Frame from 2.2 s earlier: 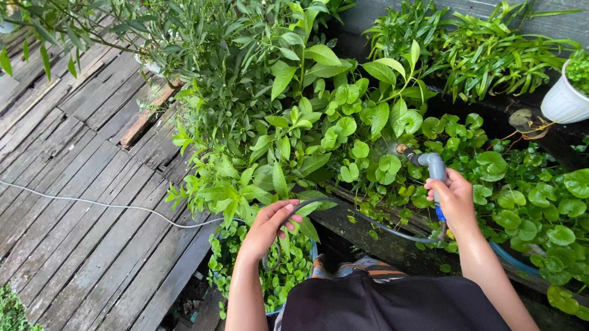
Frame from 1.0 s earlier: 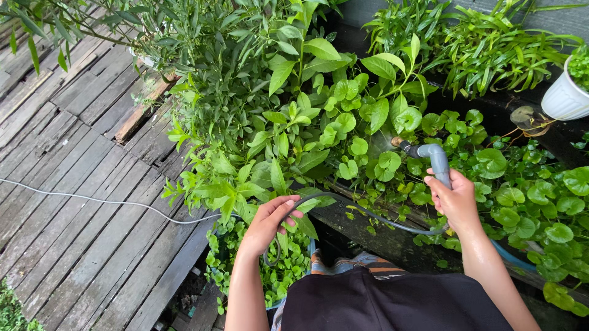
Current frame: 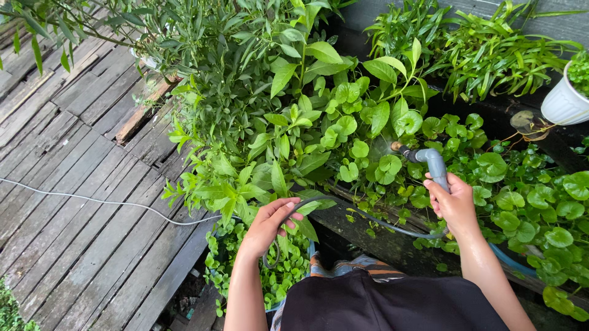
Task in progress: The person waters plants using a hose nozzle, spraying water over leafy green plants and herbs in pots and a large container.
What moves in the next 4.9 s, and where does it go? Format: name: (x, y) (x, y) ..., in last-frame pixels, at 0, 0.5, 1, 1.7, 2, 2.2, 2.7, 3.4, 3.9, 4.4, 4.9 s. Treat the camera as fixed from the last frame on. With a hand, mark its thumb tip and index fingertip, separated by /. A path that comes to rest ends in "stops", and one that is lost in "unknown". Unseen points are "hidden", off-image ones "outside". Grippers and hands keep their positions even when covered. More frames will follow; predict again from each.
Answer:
left hand: (290, 206)/(300, 201) (291, 205)/(300, 201) (291, 205)/(300, 201) (291, 218)/(302, 201) (292, 224)/(303, 201) (289, 225)/(303, 202) (291, 225)/(304, 203) (294, 227)/(305, 204) (292, 230)/(306, 204) (293, 226)/(305, 202) (293, 225)/(305, 203)

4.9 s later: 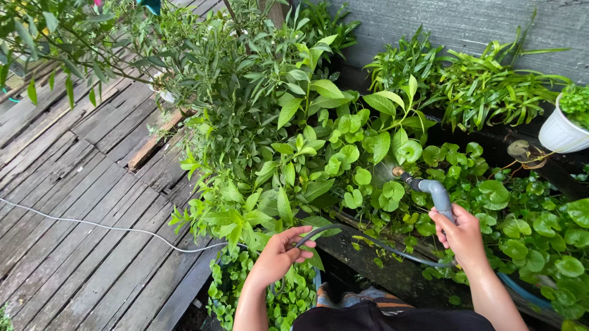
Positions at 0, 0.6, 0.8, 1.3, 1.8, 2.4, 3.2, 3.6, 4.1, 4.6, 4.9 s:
right hand: (433, 214)/(432, 212) (433, 214)/(432, 212) (433, 212)/(432, 213) (433, 213)/(434, 214) (432, 214)/(433, 217) stops

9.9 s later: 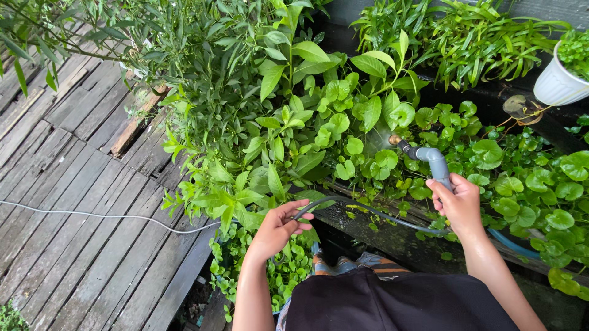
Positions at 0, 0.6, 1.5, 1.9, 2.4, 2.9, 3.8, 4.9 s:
grey spray nozzle with brass tip: (434, 157) (435, 158) (430, 159) (430, 159) (429, 160) (430, 159) (401, 152) (384, 167)
thin grey hose: (317, 202) (315, 201) (316, 202) (316, 202) (317, 202) (317, 203) (311, 194) (302, 189)
left hand: (296, 224)/(308, 202) (295, 222)/(307, 201) (294, 224)/(306, 201) (295, 224)/(306, 202) (296, 221)/(307, 205) (298, 218)/(307, 204) (304, 214)/(306, 198) (295, 213)/(299, 200)
right hand: (430, 182)/(432, 185) (430, 182)/(432, 185) (426, 184)/(428, 188) (425, 184)/(427, 187) (425, 185)/(426, 186) (424, 182)/(427, 188) (396, 166)/(400, 171) (379, 193)/(381, 184)

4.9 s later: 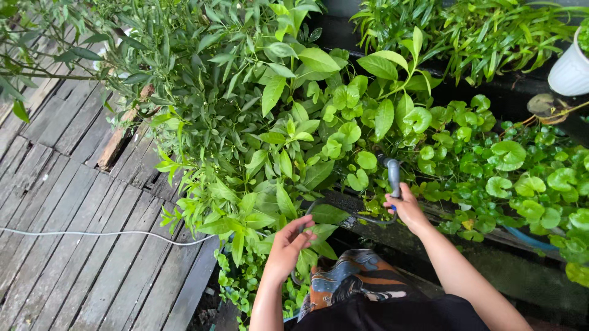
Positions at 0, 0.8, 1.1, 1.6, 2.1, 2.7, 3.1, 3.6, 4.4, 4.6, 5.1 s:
thin grey hose: (312, 206) (324, 203) (327, 204) (328, 203) (328, 201) (324, 203) (321, 203) (319, 204) stops
left hand: (307, 234)/(309, 217) (319, 224)/(320, 208) (322, 227)/(324, 209) (326, 224)/(327, 208) (323, 221)/(324, 206) (318, 223)/(319, 208) (315, 223)/(317, 209) (312, 224)/(315, 210) stops
right hand: (390, 198)/(391, 188) (395, 190)/(398, 177) (392, 190)/(396, 174) (386, 197)/(390, 178) (386, 196)/(391, 176) (385, 194)/(390, 175) stops

